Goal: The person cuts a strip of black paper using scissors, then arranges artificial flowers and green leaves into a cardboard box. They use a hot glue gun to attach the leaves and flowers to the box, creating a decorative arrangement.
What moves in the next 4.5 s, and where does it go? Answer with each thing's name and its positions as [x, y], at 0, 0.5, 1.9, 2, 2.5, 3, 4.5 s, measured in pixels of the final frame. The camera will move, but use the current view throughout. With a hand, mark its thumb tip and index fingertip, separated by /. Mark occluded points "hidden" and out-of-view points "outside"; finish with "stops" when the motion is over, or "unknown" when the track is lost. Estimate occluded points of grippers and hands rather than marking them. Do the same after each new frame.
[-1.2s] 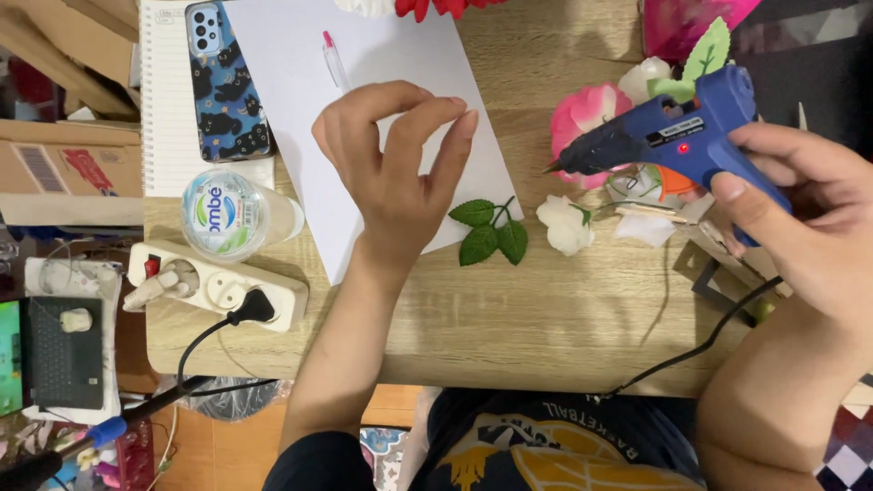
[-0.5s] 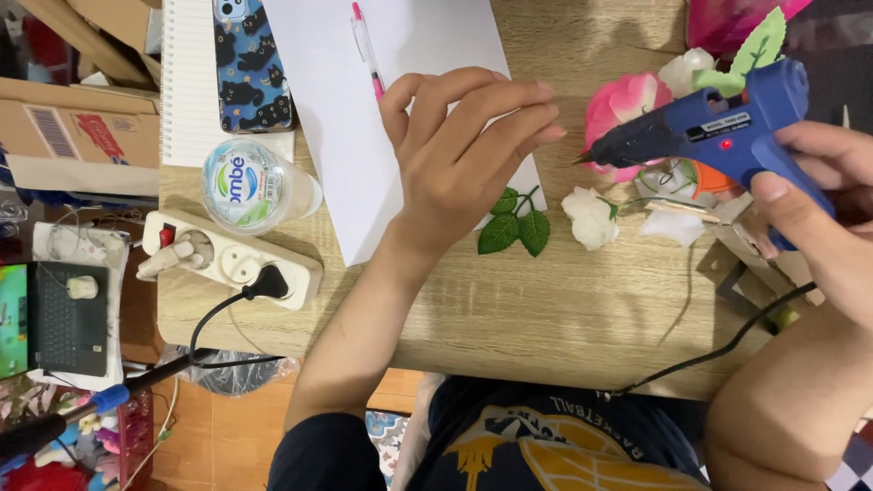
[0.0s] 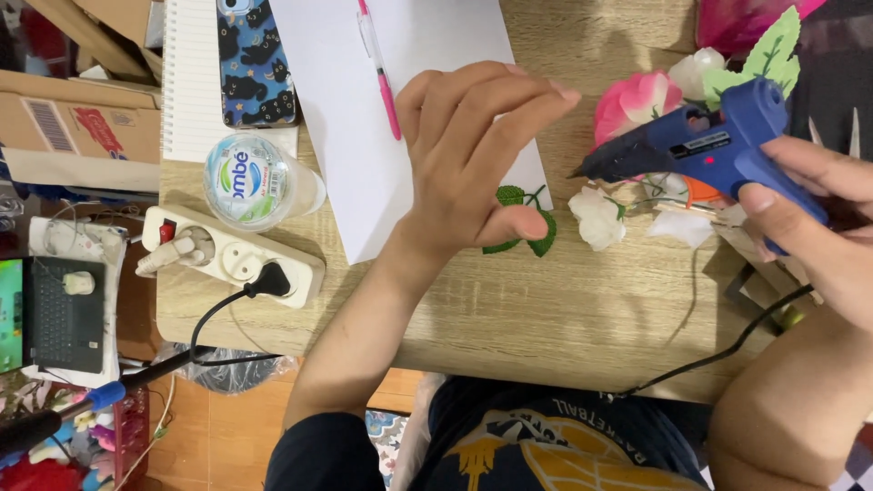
blue hot glue gun: [709, 145] [670, 155] [656, 167] [655, 167] [650, 163] stops
left hand: [536, 238]/[566, 98] [562, 227]/[592, 125] [548, 116]/[607, 149] [551, 114]/[603, 151] [573, 110]/[602, 146] [576, 117]/[600, 147] [562, 121]/[611, 139]
right hand: [752, 192]/[760, 142] [712, 198]/[717, 153] [677, 208]/[694, 163] [676, 207]/[694, 161] [672, 200]/[691, 155] [669, 197]/[688, 153] [676, 192]/[695, 150]

